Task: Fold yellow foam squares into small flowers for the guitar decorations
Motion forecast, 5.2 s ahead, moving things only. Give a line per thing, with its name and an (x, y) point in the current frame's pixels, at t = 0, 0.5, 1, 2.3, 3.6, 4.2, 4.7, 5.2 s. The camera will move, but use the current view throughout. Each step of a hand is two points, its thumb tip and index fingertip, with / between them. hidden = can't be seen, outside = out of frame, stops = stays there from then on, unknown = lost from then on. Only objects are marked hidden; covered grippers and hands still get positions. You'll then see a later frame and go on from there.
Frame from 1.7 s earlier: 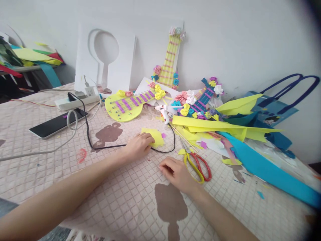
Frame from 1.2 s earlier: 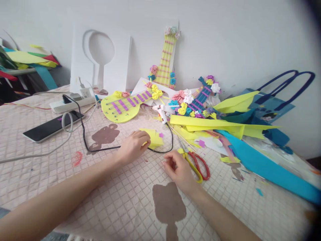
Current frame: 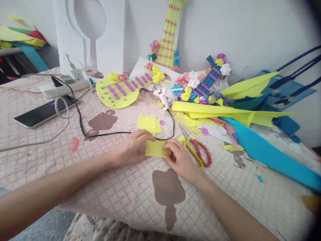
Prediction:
yellow foam square: (157, 149) (156, 154) (170, 171) (159, 151) (154, 156) stops
left hand: (149, 153)/(154, 144) (146, 156)/(148, 159) (147, 158)/(157, 145) (153, 163)/(156, 145) (146, 152)/(151, 153) (147, 161)/(148, 163) (151, 159)/(150, 160) (150, 158)/(149, 160)
right hand: (168, 156)/(164, 154) (167, 159)/(164, 160) (169, 158)/(167, 158) (171, 154)/(166, 155) (165, 161)/(161, 164) (163, 165)/(162, 166) (159, 161)/(161, 162) (160, 160)/(160, 161)

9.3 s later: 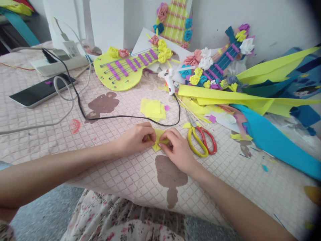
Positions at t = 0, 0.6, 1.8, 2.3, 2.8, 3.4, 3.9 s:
left hand: (151, 142)/(153, 143) (151, 143)/(151, 141) (155, 152)/(154, 144) (156, 150)/(155, 144) (152, 141)/(153, 143) stops
right hand: (162, 144)/(161, 143) (162, 144)/(162, 144) (160, 148)/(160, 144) (159, 150)/(160, 145) (163, 144)/(161, 143) stops

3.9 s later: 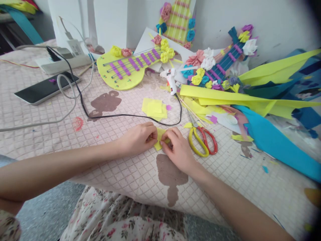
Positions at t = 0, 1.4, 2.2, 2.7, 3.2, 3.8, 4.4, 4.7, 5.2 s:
left hand: (153, 140)/(154, 141) (154, 144)/(156, 142) (155, 146)/(156, 142) (155, 153)/(156, 142) (150, 140)/(152, 138) (156, 145)/(157, 143) (161, 151)/(155, 142) (158, 153)/(156, 141) (158, 152)/(155, 141)
right hand: (164, 142)/(163, 143) (162, 146)/(162, 143) (161, 149)/(162, 144) (158, 147)/(161, 143) (157, 148)/(161, 143) (158, 148)/(161, 143) (164, 146)/(162, 142) (167, 143)/(164, 141) (169, 142)/(165, 141)

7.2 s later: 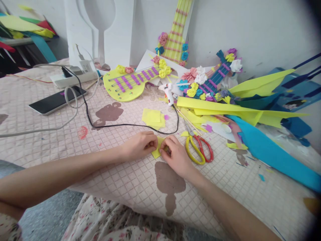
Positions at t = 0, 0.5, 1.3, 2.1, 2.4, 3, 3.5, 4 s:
yellow foam square: (158, 148) (157, 147) (158, 146) (158, 146) (167, 137) (164, 144) (165, 149) (167, 138)
left hand: (153, 146)/(154, 149) (156, 155)/(156, 148) (153, 141)/(153, 138) (155, 142)/(154, 139) (163, 141)/(163, 135) (157, 143)/(155, 142) (158, 150)/(161, 146) (163, 137)/(158, 139)
right hand: (163, 150)/(162, 151) (163, 151)/(162, 151) (168, 142)/(167, 141) (165, 144)/(166, 138) (171, 138)/(172, 140) (168, 141)/(170, 139) (168, 141)/(171, 142) (169, 140)/(172, 133)

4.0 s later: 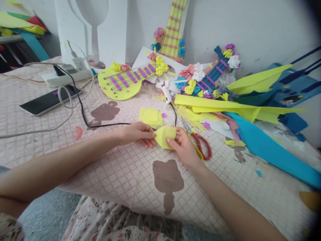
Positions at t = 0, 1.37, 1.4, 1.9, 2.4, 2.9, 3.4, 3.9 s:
yellow foam square: (165, 137) (159, 146) (159, 147) (158, 148) stops
left hand: (160, 136)/(156, 138) (153, 145)/(155, 147) (153, 144)/(155, 147) (153, 147)/(153, 149) (152, 146)/(152, 149) (151, 146)/(153, 148) (153, 146)/(155, 149) (155, 150)/(156, 149)
right hand: (167, 139)/(169, 132) (164, 149)/(164, 151) (164, 149)/(164, 151) (163, 150)/(163, 151) stops

